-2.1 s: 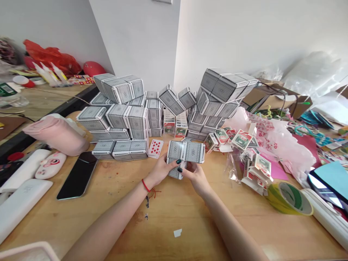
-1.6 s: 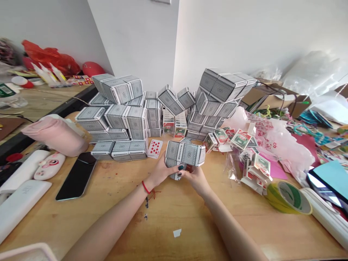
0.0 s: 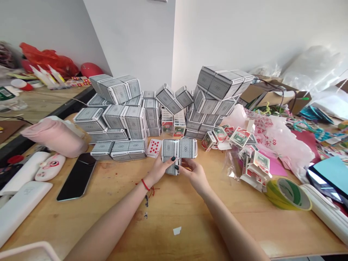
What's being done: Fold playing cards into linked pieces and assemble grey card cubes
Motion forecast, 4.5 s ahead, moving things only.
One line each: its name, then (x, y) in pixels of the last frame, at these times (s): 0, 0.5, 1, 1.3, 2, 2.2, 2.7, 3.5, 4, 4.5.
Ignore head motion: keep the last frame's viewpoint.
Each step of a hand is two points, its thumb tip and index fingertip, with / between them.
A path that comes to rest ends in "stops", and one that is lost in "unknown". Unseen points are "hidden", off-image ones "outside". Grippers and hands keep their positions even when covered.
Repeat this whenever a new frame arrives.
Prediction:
grey playing-card cube assembly: (177, 153) (180, 157) (179, 159) (178, 162) (177, 168) (177, 169) (184, 161) (181, 163) (179, 165) (177, 170)
left hand: (176, 158)/(174, 149) (175, 159)/(173, 151) (176, 158)/(170, 144) (177, 161)/(172, 148) (174, 156)/(175, 156) (175, 156)/(175, 156) (178, 162)/(176, 150) (173, 156)/(176, 148) (175, 159)/(178, 157) (158, 151)/(163, 148)
right hand: (178, 168)/(178, 160) (189, 159)/(190, 150) (187, 160)/(189, 153) (195, 156)/(194, 149) (192, 157)/(189, 157) (192, 156)/(190, 158) (203, 154)/(199, 155) (194, 157)/(188, 156) (196, 157)/(188, 159) (194, 156)/(190, 150)

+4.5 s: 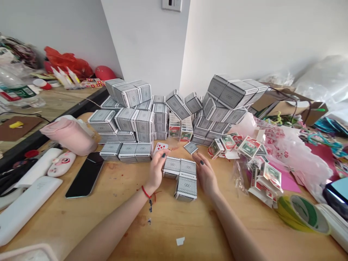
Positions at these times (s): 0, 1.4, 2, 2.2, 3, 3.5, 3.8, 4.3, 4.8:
grey playing-card cube assembly: (183, 176) (187, 171) (187, 173) (186, 171) (185, 168) (183, 168) (180, 168) (179, 169) (183, 173)
left hand: (165, 156)/(169, 153) (188, 186)/(183, 160) (188, 184)/(186, 163) (186, 180)/(183, 157) (179, 168)/(185, 163) (174, 165)/(181, 162) (182, 179)/(172, 156) (178, 186)/(178, 164) (171, 177)/(171, 151)
right hand: (201, 164)/(197, 156) (200, 182)/(193, 157) (192, 184)/(191, 162) (194, 179)/(193, 157) (189, 170)/(187, 161) (189, 158)/(185, 149) (190, 161)/(188, 158) (188, 164)/(186, 163) (198, 169)/(193, 172)

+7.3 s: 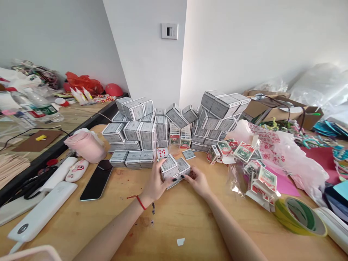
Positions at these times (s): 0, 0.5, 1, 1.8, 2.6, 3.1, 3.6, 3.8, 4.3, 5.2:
grey playing-card cube assembly: (174, 170) (148, 154) (138, 146) stops
pair of red diamond playing cards: (162, 153) (162, 153) (162, 153) (163, 152) (180, 164) (182, 166) (180, 166) (177, 163) (180, 162) (184, 169)
red diamond playing card: hidden hidden hidden hidden (169, 164) hidden hidden hidden (174, 180) (174, 180)
left hand: (172, 176)/(166, 158) (148, 162)/(133, 139) (134, 158)/(116, 143) (177, 167)/(170, 156) (187, 179)/(190, 175) (175, 168)/(177, 164) (174, 168)/(176, 167) (169, 165)/(174, 164) (169, 166)/(175, 164) (179, 170)/(180, 171)
right hand: (183, 176)/(184, 172) (184, 174)/(183, 170) (185, 174)/(182, 172) (187, 173)/(183, 172) (189, 168)/(188, 165) (191, 168)/(191, 169) (181, 175)/(183, 167) (188, 171)/(184, 168) (193, 169)/(189, 165) (185, 172)/(186, 168)

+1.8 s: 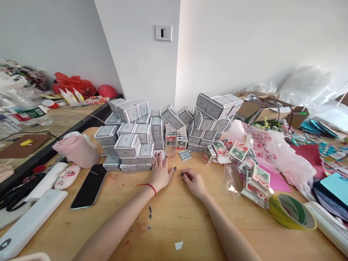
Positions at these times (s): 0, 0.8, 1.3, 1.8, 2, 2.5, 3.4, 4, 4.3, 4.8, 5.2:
pair of red diamond playing cards: (159, 154) (177, 165) (178, 168) (177, 167) (173, 165) (176, 164) (180, 171) stops
red diamond playing card: hidden (165, 166) hidden hidden hidden (170, 183) stops
left hand: (174, 169)/(167, 157) (184, 181)/(187, 176) (171, 170)/(173, 166) (171, 170)/(173, 169) (165, 168)/(171, 166) (166, 168)/(172, 166) (176, 172)/(176, 172) (172, 166)/(172, 171) (174, 168)/(171, 174) stops
right hand: (184, 175)/(180, 173) (185, 170)/(184, 166) (188, 169)/(187, 170) (178, 177)/(180, 168) (185, 172)/(181, 169) (190, 170)/(186, 167) (182, 173)/(183, 170) stops

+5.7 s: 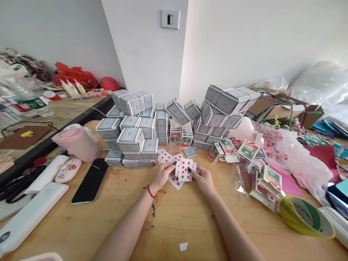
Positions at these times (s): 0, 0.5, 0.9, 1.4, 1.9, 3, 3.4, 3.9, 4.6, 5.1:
left hand: (177, 166)/(177, 173) (178, 170)/(179, 172) (180, 172)/(182, 175) (184, 172)/(184, 170) (184, 171)/(182, 172) (182, 168)/(181, 172) (179, 167)/(176, 173) (179, 164)/(176, 177) (179, 165)/(177, 175) (181, 168)/(180, 174)
right hand: (190, 170)/(188, 169) (191, 171)/(189, 170) (191, 171)/(189, 170) (190, 171)/(189, 172) (191, 171)/(191, 172) (189, 172)/(192, 176) (187, 173)/(192, 177) (186, 173)/(190, 176) (190, 169)/(192, 172) (189, 170)/(192, 174)

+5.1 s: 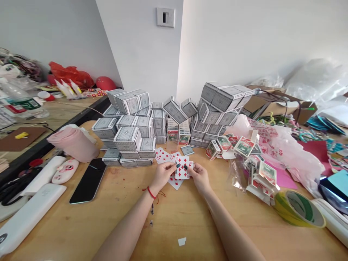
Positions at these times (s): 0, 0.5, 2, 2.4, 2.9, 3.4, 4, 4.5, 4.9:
left hand: (178, 166)/(178, 171) (178, 166)/(178, 171) (179, 171)/(178, 175) (182, 176)/(182, 180) (184, 177)/(183, 182) (179, 170)/(177, 175) (176, 167)/(174, 172) (180, 169)/(177, 174) (181, 170)/(177, 175)
right hand: (187, 167)/(189, 171) (186, 169)/(188, 171) (190, 168)/(187, 166) (190, 169)/(187, 166) (192, 168)/(189, 166) (190, 167)/(185, 167) (189, 168)/(186, 170) (191, 164)/(179, 165) (190, 166)/(184, 169)

